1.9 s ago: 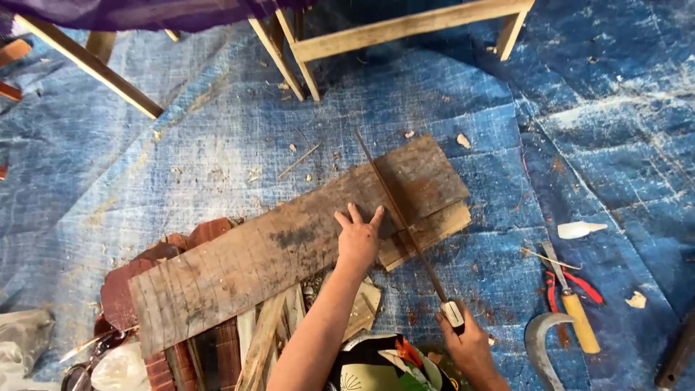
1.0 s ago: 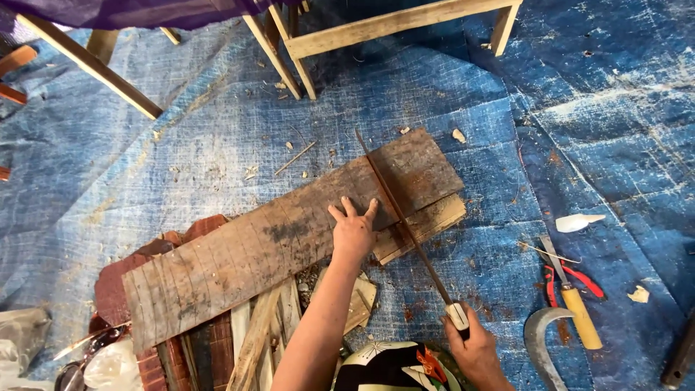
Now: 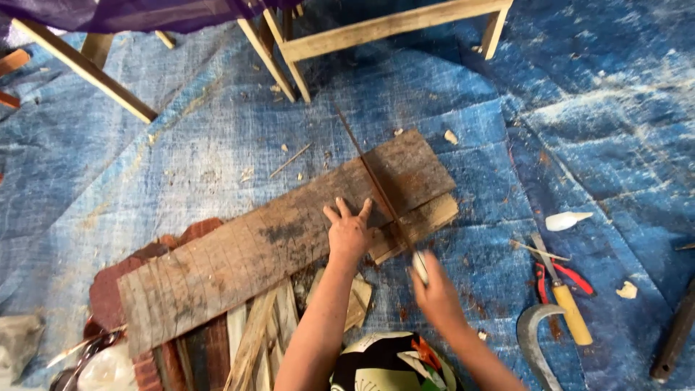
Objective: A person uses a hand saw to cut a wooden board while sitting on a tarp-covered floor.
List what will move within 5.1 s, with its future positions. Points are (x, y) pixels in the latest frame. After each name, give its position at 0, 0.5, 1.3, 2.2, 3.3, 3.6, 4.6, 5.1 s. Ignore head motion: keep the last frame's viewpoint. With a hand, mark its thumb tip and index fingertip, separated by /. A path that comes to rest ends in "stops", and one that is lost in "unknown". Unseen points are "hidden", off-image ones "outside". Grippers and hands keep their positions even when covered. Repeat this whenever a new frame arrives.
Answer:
hand saw with white and black handle: (380, 192) (369, 174) (376, 190) (415, 247) (366, 177) (407, 233) (374, 184) (362, 171)
left hand: (371, 232)/(366, 202) (361, 231)/(363, 200) (369, 232)/(361, 202) (356, 230)/(364, 200) (367, 230)/(362, 199) (354, 228)/(365, 198) (365, 225)/(362, 195) (367, 229)/(358, 198)
right hand: (415, 277)/(425, 256) (400, 250)/(408, 230) (412, 275)/(424, 255) (453, 341)/(467, 317) (406, 259)/(414, 239) (446, 323)/(457, 300) (411, 266)/(423, 243) (393, 242)/(403, 225)

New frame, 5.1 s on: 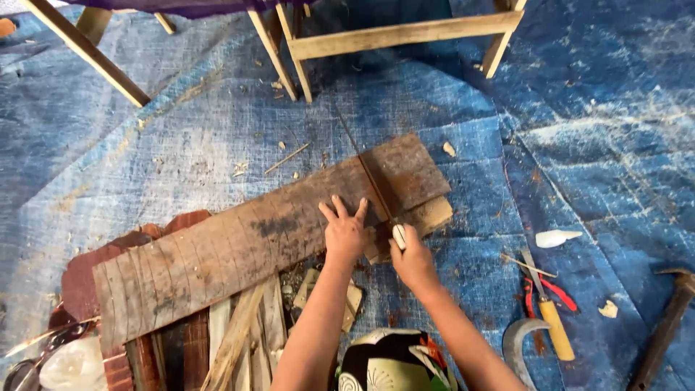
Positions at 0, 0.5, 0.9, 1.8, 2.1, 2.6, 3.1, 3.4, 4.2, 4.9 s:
hand saw with white and black handle: (367, 174) (389, 218) (389, 209) (387, 206) (379, 192) (368, 173) (381, 198) (382, 199) (405, 240) (407, 241)
left hand: (365, 231)/(360, 200) (349, 227)/(365, 198) (349, 228)/(364, 197) (350, 228)/(364, 198) (363, 227)/(364, 197) (364, 233)/(362, 202) (344, 229)/(363, 200) (349, 230)/(363, 201) (356, 232)/(364, 202) (347, 227)/(362, 199)
right hand: (391, 246)/(401, 231) (421, 305)/(432, 284) (420, 303)/(429, 280) (418, 293)/(430, 274) (412, 279)/(419, 260) (395, 245)/(403, 232) (411, 278)/(424, 258) (412, 282)/(420, 265) (436, 337)/(448, 313) (439, 338)/(447, 317)

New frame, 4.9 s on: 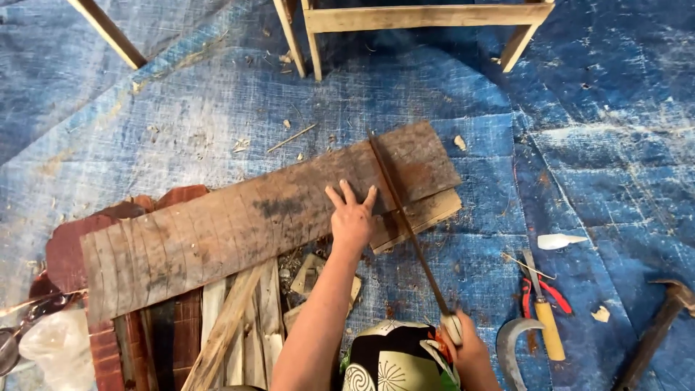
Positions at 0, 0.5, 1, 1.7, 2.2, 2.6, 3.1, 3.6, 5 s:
hand saw with white and black handle: (412, 234) (396, 199) (375, 165) (383, 177) (373, 159) (410, 227) (397, 202) (374, 161) (388, 196)
left hand: (353, 217)/(370, 189) (366, 216)/(370, 187) (363, 220)/(367, 191) (374, 224)/(369, 193) (356, 220)/(368, 190) (354, 215)/(372, 190) (357, 216)/(371, 189) (362, 221)/(367, 191) (365, 224)/(371, 195)
right hand: (439, 330)/(448, 310) (422, 287)/(434, 266) (402, 247)/(410, 232) (407, 261)/(422, 246) (398, 237)/(409, 222) (434, 326)/(443, 304) (424, 295)/(436, 274) (401, 246)/(410, 228) (416, 274)/(426, 256)

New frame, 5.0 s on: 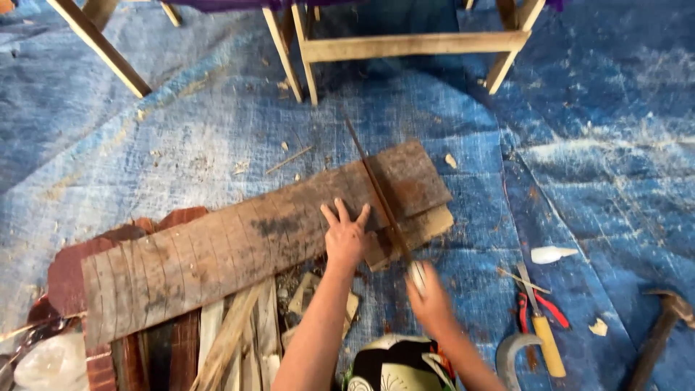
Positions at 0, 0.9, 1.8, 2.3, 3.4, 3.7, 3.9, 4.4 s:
hand saw with white and black handle: (382, 203) (405, 241) (366, 165) (383, 198) (400, 225) (367, 159) (393, 216) (367, 162)
left hand: (360, 231)/(365, 202) (348, 229)/(364, 201) (365, 230)/(360, 198) (345, 221)/(365, 195) (351, 222)/(366, 193) (368, 224)/(363, 193) (362, 222)/(365, 193) (357, 222)/(362, 195)
right hand: (412, 280)/(421, 262) (441, 335)/(442, 314) (390, 235)/(401, 223) (413, 282)/(424, 263) (429, 314)/(441, 290) (392, 236)/(404, 217) (426, 315)/(435, 289) (396, 254)/(408, 233)

